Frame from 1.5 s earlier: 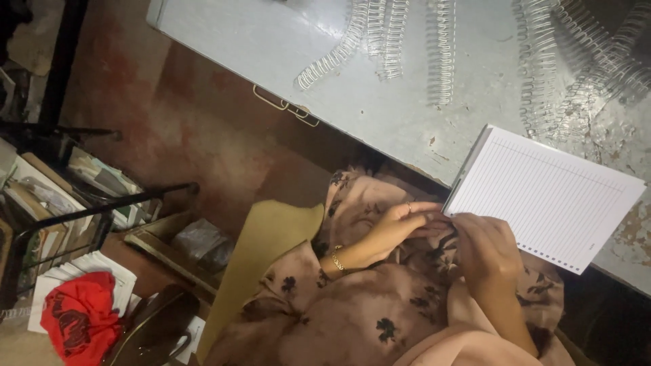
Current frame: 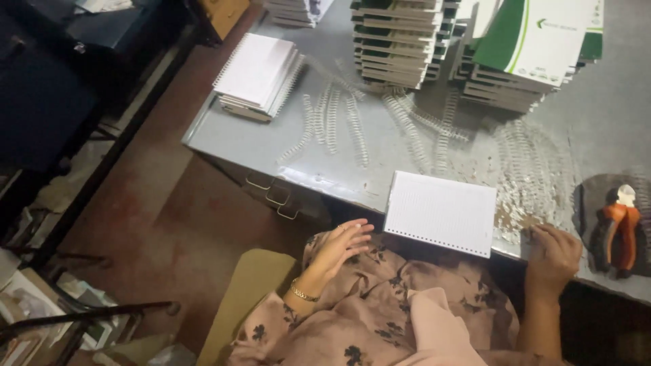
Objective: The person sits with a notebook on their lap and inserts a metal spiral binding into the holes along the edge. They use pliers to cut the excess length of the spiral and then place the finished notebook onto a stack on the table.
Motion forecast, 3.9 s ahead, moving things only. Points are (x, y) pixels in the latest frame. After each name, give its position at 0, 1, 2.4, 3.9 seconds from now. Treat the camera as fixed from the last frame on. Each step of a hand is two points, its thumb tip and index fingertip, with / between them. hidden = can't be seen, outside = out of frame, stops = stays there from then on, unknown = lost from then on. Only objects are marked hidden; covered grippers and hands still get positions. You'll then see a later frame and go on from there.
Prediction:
metal spiral binding coil: (437, 124) (437, 124) (397, 168) (445, 275)
left hand: (358, 226)/(365, 221) (425, 165)/(429, 169) (414, 179)/(411, 163) (371, 218)/(372, 223)
right hand: (537, 229)/(531, 229) (547, 230)/(544, 228) (435, 258)/(444, 232) (406, 255)/(410, 267)

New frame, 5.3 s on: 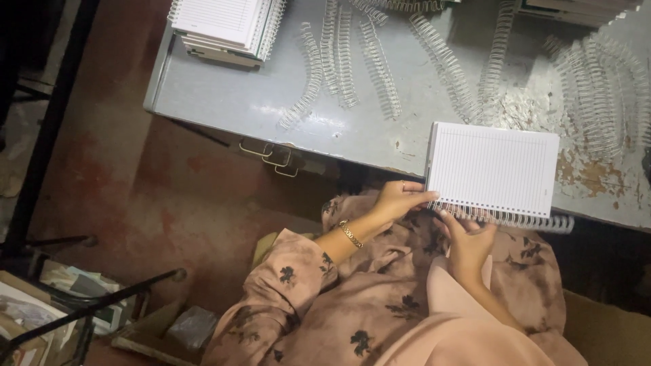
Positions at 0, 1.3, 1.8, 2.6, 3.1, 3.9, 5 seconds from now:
metal spiral binding coil: (500, 217) (499, 212) (499, 211) (497, 213) (494, 209) (492, 208) (488, 210)
left hand: (438, 195)/(424, 190) (438, 191)/(422, 188) (438, 192)/(422, 189) (435, 192)/(430, 194) (435, 191)/(429, 194) (435, 190)/(429, 191) (459, 198)/(444, 202)
right hand: (440, 208)/(472, 215) (437, 203)/(431, 212) (437, 203)/(430, 213) (435, 205)/(429, 213) (440, 202)/(434, 212) (445, 203)/(443, 213) (451, 205)/(447, 211)

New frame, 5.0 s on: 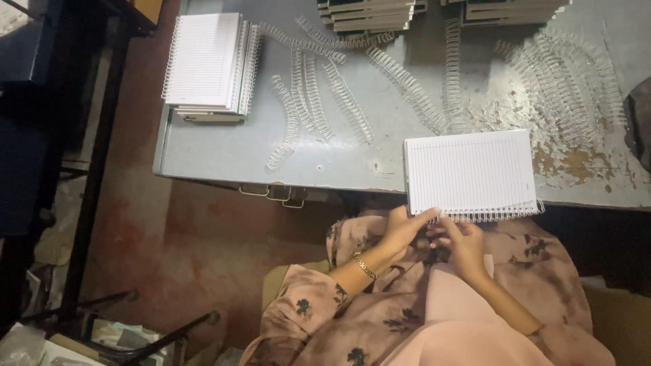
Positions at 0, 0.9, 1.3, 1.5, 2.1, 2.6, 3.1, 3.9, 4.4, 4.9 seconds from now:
white lined notebook: (470, 174) (467, 175) (466, 175) (464, 174) (462, 173) (462, 173) (460, 173) (453, 175) (458, 172) (457, 171)
metal spiral binding coil: (478, 215) (476, 215) (474, 215) (468, 215) (467, 214) (465, 216) (462, 214) (454, 216) stops
left hand: (441, 208)/(431, 214) (447, 209)/(430, 209) (432, 202)/(424, 205) (447, 215)/(442, 222) (454, 202)/(449, 222) (462, 207)/(458, 230) (477, 210)/(473, 227) (476, 212)/(475, 221) (489, 209)/(481, 224) (504, 210)/(492, 223)
right hand: (440, 216)/(440, 222) (448, 212)/(445, 223) (460, 213)/(456, 222) (455, 214)/(458, 223) (463, 216)/(457, 225) (465, 213)/(462, 225) (476, 216)/(472, 222) (478, 216)/(475, 223) (494, 215)/(485, 222) (491, 213)/(484, 226)

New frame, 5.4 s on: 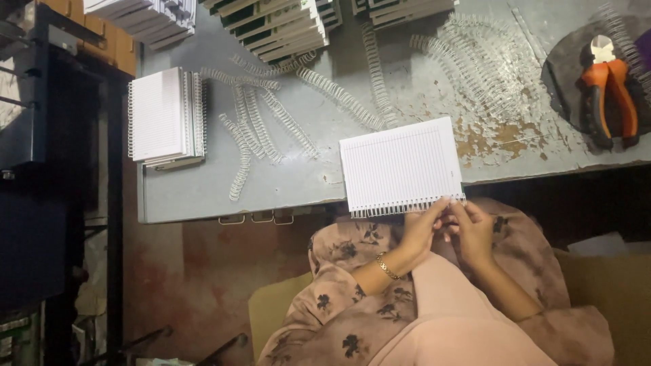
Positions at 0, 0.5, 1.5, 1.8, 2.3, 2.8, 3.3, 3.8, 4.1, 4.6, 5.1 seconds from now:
metal spiral binding coil: (408, 206) (408, 207) (408, 205) (407, 204) (408, 206) (410, 207) (406, 208) (406, 208) (406, 208) (406, 208) (425, 204)
orange-handled cutting pliers: (606, 76) (606, 76) (606, 76) (606, 76) (608, 77) (611, 83) (503, 232) (519, 249) (518, 246) (494, 236) (508, 226)
left hand: (450, 198)/(447, 216) (452, 199)/(449, 216) (458, 192)/(457, 211) (466, 194)/(460, 206) (457, 194)/(467, 195) (456, 187)/(465, 187) (478, 241)/(480, 220) (488, 264)/(495, 244) (459, 228)/(473, 226) (451, 199)/(461, 200) (472, 183)/(483, 191)
right hand: (452, 203)/(447, 208) (453, 202)/(448, 209) (465, 202)/(457, 202) (459, 200)/(454, 203) (598, 129)/(605, 128) (610, 121)/(613, 117) (517, 267)/(512, 277) (513, 273)/(506, 268) (511, 276)/(495, 267) (490, 256)/(497, 275) (501, 242)/(499, 239)

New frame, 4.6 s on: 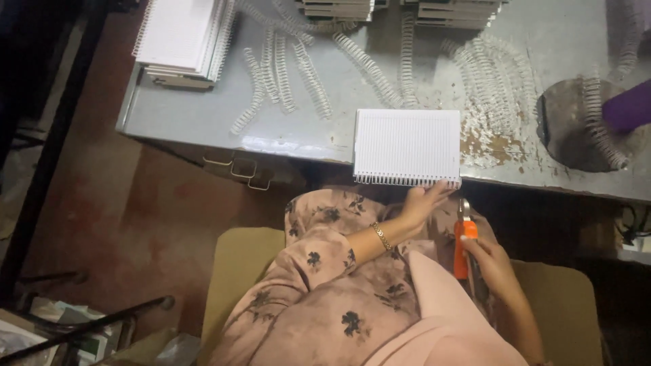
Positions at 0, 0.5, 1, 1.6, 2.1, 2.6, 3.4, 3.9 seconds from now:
white lined notebook: (408, 145) (426, 139) (428, 138) (432, 138) (433, 137) (427, 139) stops
metal spiral binding coil: (407, 181) (429, 176) (430, 178) (434, 177) (435, 177) (428, 180) stops
orange-handled cutting pliers: (466, 230) (484, 218) (488, 209) (498, 202) (490, 208) (484, 212) (483, 213) (477, 213)
left hand: (447, 182)/(451, 188) (473, 168)/(475, 182) (470, 169)/(459, 188) (468, 171)/(469, 186) (473, 169)/(473, 184) (467, 175)/(462, 189) (467, 175)/(460, 188) (467, 173)/(460, 181)
right hand: (465, 240)/(466, 257) (475, 231)/(471, 231) (475, 226)/(471, 223) (479, 217)/(478, 223) (475, 224)/(473, 239) (471, 227)/(470, 243) (470, 227)/(469, 239) (471, 222)/(470, 233)

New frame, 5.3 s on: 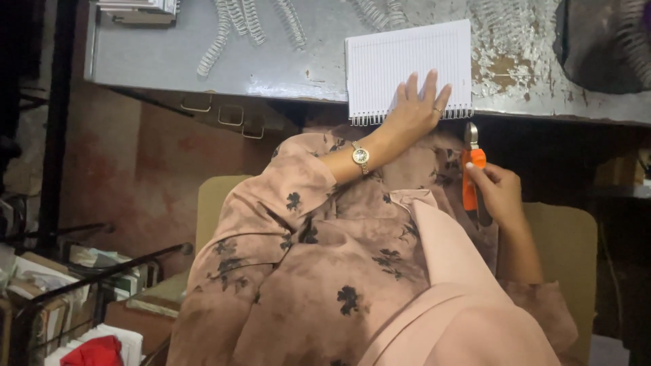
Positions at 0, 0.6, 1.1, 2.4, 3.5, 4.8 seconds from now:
white lined notebook: (409, 70) (412, 59) (414, 55) (414, 49) (411, 48) (407, 70)
metal spiral binding coil: (411, 117) (415, 89) (415, 77) (416, 72) (414, 70) (412, 109)
orange-handled cutting pliers: (474, 160) (471, 148) (477, 128) (476, 115) (476, 116) (464, 148)
left hand: (435, 99)/(447, 83) (431, 81)/(481, 71) (426, 67)/(485, 56) (418, 66)/(480, 49) (420, 63)/(480, 48) (427, 90)/(465, 82)
right hand: (467, 167)/(469, 182) (466, 156)/(459, 161) (471, 137)/(464, 132) (471, 122)/(461, 128) (469, 128)/(463, 134) (446, 148)/(450, 152)

